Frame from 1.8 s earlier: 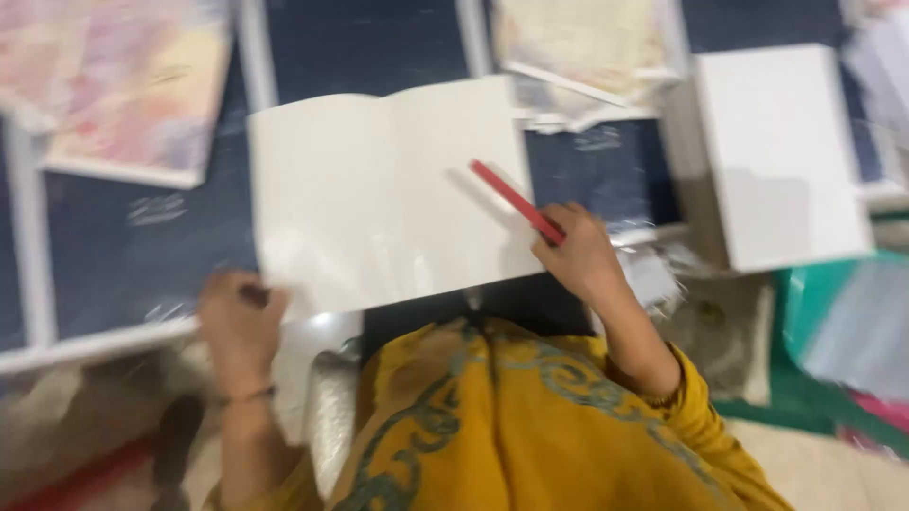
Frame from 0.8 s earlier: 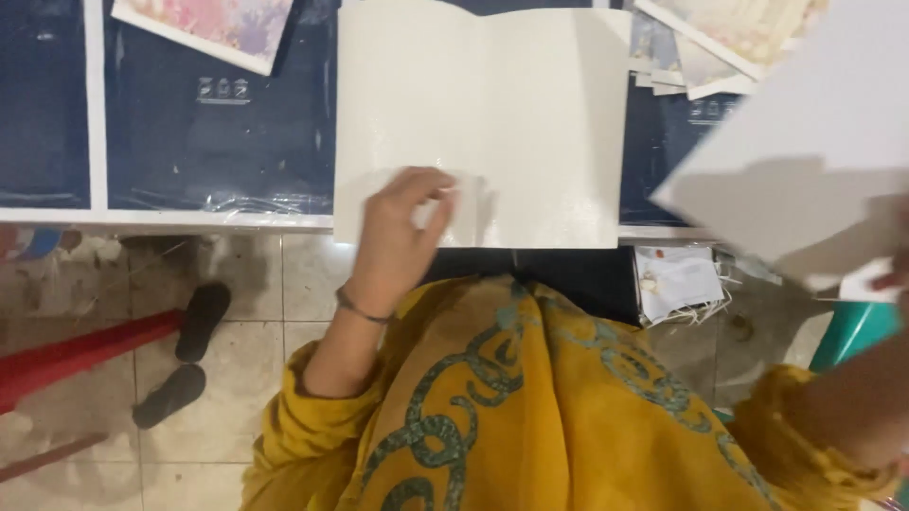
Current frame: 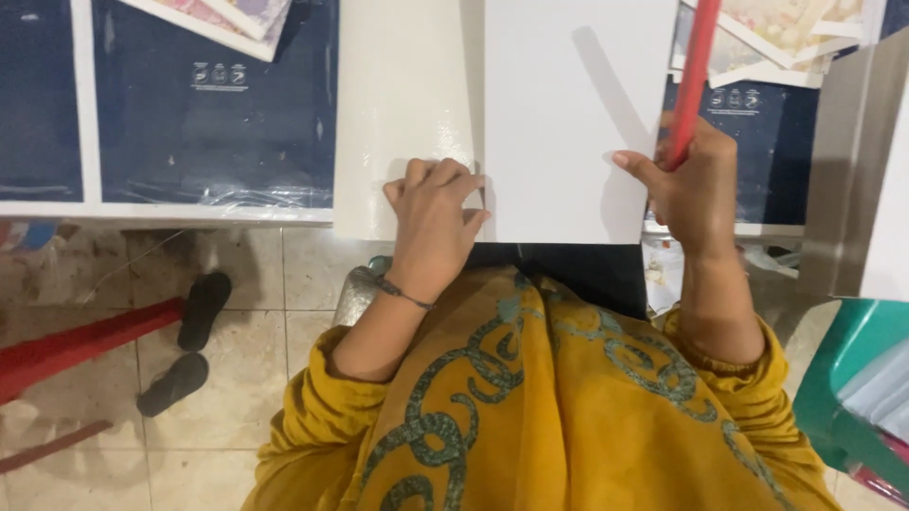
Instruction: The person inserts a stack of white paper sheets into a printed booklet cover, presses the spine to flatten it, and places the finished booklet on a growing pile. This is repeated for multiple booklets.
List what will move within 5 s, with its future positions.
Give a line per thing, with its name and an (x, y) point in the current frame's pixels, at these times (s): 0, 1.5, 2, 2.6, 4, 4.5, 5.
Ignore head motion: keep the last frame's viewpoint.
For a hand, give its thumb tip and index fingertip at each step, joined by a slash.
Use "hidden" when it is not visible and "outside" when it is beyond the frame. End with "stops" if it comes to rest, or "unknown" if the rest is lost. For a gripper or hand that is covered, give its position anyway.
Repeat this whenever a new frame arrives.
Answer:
red flat stick: (692, 78) (563, 171) (581, 138) outside (650, 101) stops
floral booklet cover: (462, 114) (508, 110) (510, 114) (511, 116) outside stops
left hand: (481, 215)/(484, 190) (553, 202)/(545, 146) (557, 200)/(553, 142) (565, 273)/(589, 237) outside outside outside
right hand: (621, 154)/(669, 142) (564, 222)/(581, 164) (599, 184)/(600, 164) (491, 28)/(498, 9) (647, 135)/(673, 121) (643, 140)/(661, 129) (645, 139)/(661, 127)

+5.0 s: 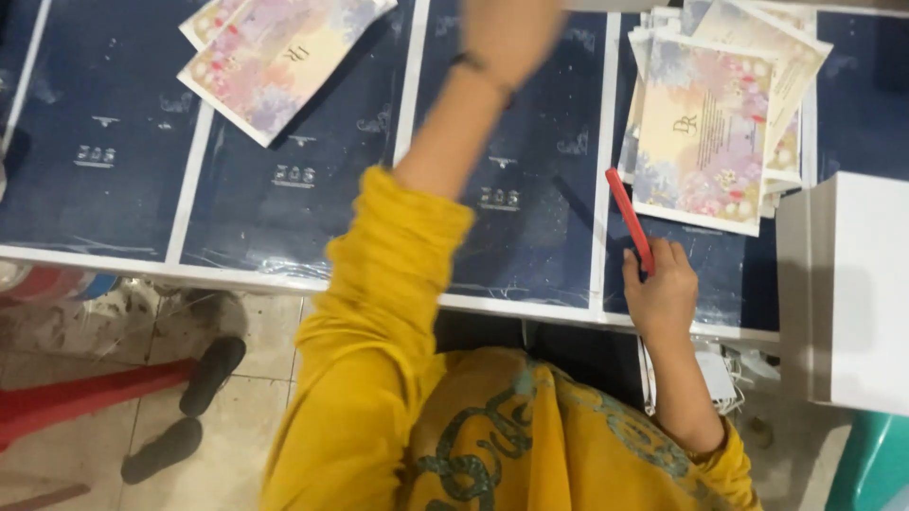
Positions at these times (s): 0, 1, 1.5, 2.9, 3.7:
red flat stick: (631, 221) (610, 241) (656, 236) (603, 270) (616, 170)
floral booklet cover: (284, 60) (460, 153) (541, 281) (514, 222) (467, 212)
left hand: (447, 21)/(446, 6) (414, 203)/(416, 167) (479, 246)/(497, 243) (555, 310)/(549, 307) (339, 288)/(334, 283)
right hand: (631, 253)/(644, 244) (583, 271)/(578, 259) (608, 275)/(605, 259) (558, 297)/(565, 289) (618, 219)/(625, 212)

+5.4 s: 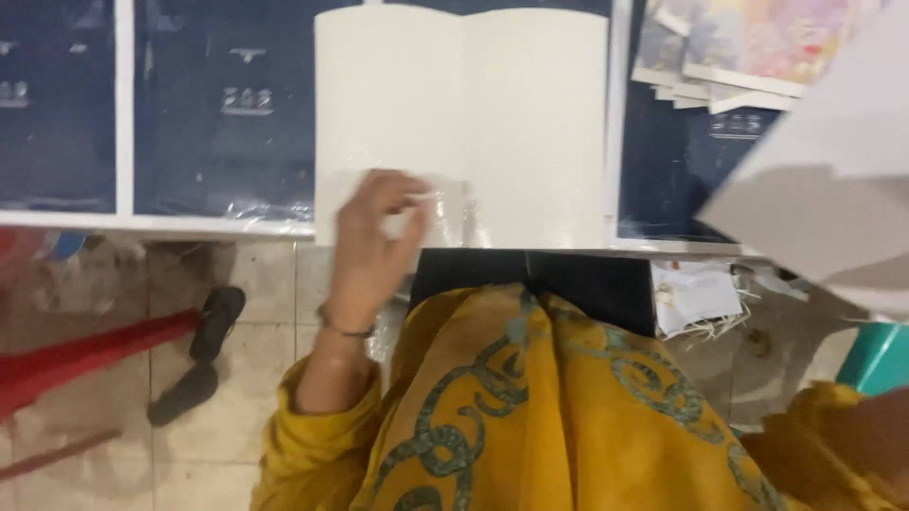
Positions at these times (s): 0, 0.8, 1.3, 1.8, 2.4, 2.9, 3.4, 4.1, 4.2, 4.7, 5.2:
red flat stick: hidden (663, 79) (647, 82) (607, 96) (619, 91) (565, 139) (432, 118) (577, 123) (566, 145) (642, 130) outside
floral booklet cover: (463, 128) (443, 123) (447, 126) (452, 126) (514, 122) (514, 115) (514, 127) (517, 135) (521, 137) (537, 119) outside
left hand: (423, 209)/(428, 188) (461, 212)/(464, 185) (459, 215)/(460, 186) (460, 268)/(476, 253) (511, 196)/(516, 170) (559, 240)/(553, 170) (551, 292)/(583, 260) (453, 191)/(434, 153) (461, 191)/(439, 154) (507, 169)/(489, 115) (670, 14)/outside

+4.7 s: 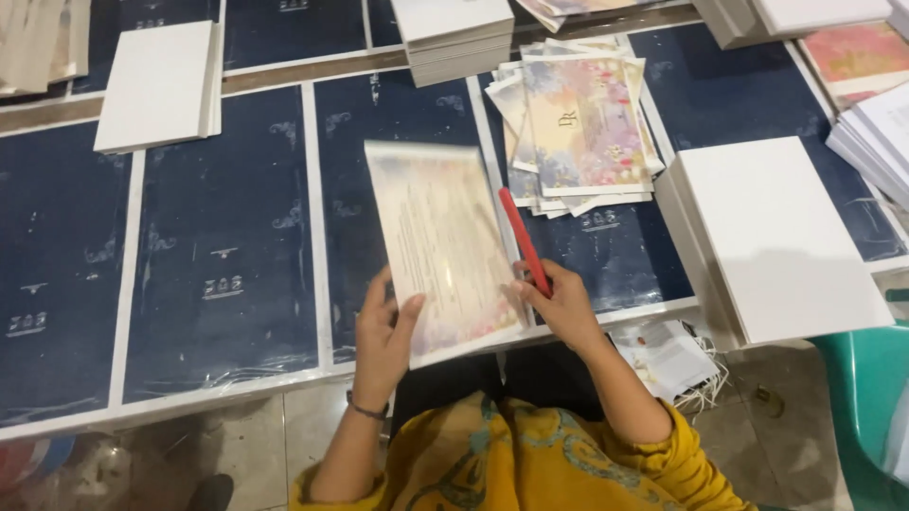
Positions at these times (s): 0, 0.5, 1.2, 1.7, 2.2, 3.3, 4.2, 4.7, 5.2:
red flat stick: (524, 243) (696, 94) (658, 67) (657, 70) (656, 73) (537, 284) (557, 280) (594, 245) (884, 198)
floral booklet cover: (445, 253) (577, 93) (569, 133) stops
floral booklet cover: hidden hidden hidden (545, 20) (453, 37) (458, 290) (459, 287) (422, 287) (408, 288)
left hand: (417, 294)/(398, 259) (485, 178)/(473, 141) (503, 163)/(494, 139) (534, 0)/(541, 3) outside (501, 335)/(491, 336) (428, 326)/(426, 318) (302, 376)/(293, 372) (302, 358)/(297, 360)
right hand: (512, 290)/(518, 278) (648, 150)/(662, 155) (634, 100)/(634, 99) (630, 97)/(631, 101) (631, 99)/(631, 100) (526, 310)/(528, 322) (529, 322)/(542, 293) (600, 284)/(614, 279) (807, 236)/(867, 257)

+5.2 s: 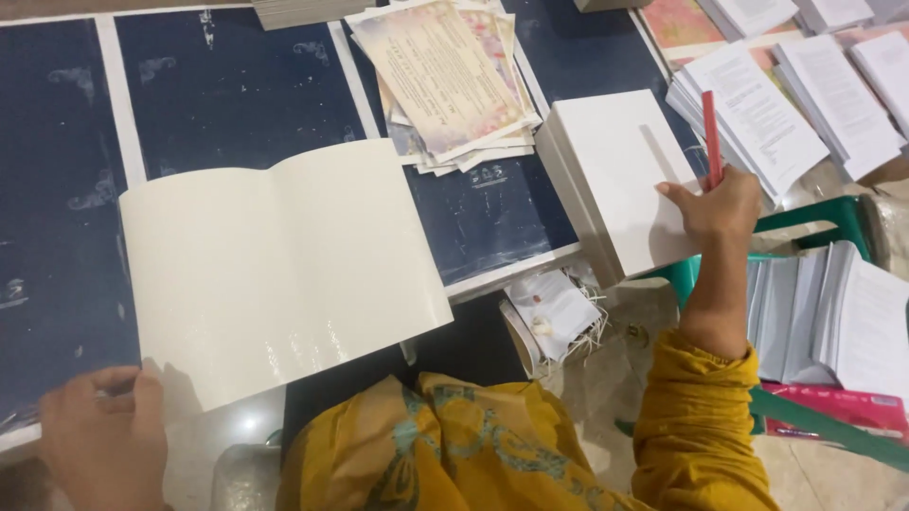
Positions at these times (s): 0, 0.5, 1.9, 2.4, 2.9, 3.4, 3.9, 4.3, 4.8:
red flat stick: (712, 142) hidden (419, 215) (409, 218) (395, 212) (374, 273) (383, 262) (349, 267) (227, 181)
floral booklet cover: (284, 273) (269, 272) (270, 272) (271, 275) (306, 252) (305, 250) (306, 249) (307, 251) (305, 258)
white paper insert: (632, 182) (545, 201) (369, 249) (363, 252) hidden hidden hidden hidden hidden
left hand: (143, 378)/(136, 382) (275, 342)/(275, 317) (305, 351)/(306, 332) (221, 409)/(190, 373) (355, 291)/(328, 242) (370, 295)/(338, 241) (375, 295)/(341, 241) (427, 377)/(407, 310) (413, 380)/(403, 314)
right hand: (660, 181)/(703, 195) (593, 274)/(567, 228) (416, 268)/(437, 252) (410, 268)/(431, 254) (383, 260)/(394, 219) (388, 317)/(380, 261) (396, 289)/(391, 271) (358, 281)/(389, 317) (242, 203)/(260, 196)

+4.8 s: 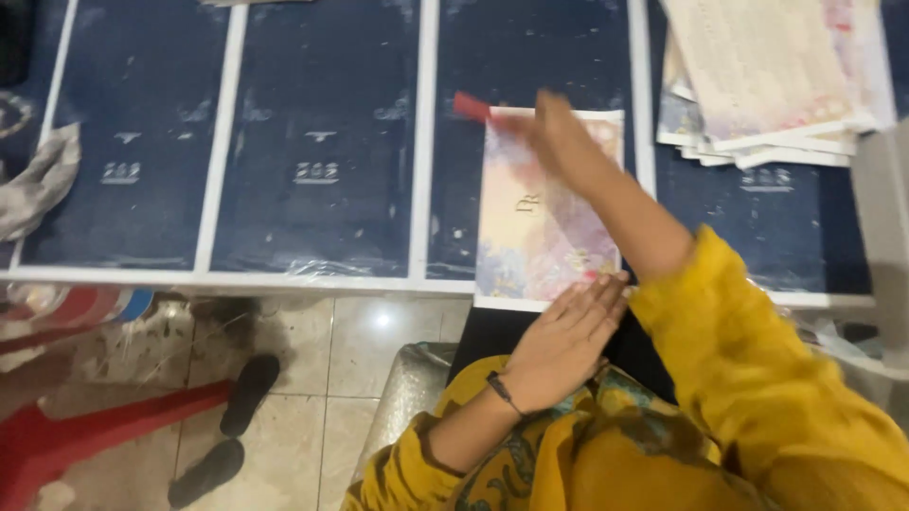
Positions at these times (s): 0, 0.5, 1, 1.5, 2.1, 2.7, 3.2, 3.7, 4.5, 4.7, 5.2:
red flat stick: (494, 116) (600, 168) (687, 260) outside (658, 187) (675, 190) (714, 296) (691, 315) (680, 323) stops
floral booklet cover: (550, 210) (557, 223) (581, 220) (786, 81) stops
floral booklet cover: hidden hidden hidden hidden (354, 115) (408, 69) (582, 197) (573, 232) (575, 235) (577, 236) (572, 231)
left hand: (609, 362)/(629, 297) (583, 337)/(591, 293) (550, 314)/(538, 263) (516, 234)/(515, 209) (439, 181)/(449, 159) (358, 155)/(362, 128) (488, 208)/(502, 176) (637, 332)/(613, 321) (630, 369)/(624, 332) (629, 366)/(627, 330) (628, 359)/(628, 324)
right hand: (501, 140)/(514, 137) (588, 191)/(595, 193) (660, 270)/(662, 252) outside (675, 209)/(682, 183) (676, 212)/(685, 196) (669, 298)/(657, 292) (629, 319)/(624, 301) (629, 321)/(623, 310) (628, 327)/(626, 309) (622, 338)/(623, 311)

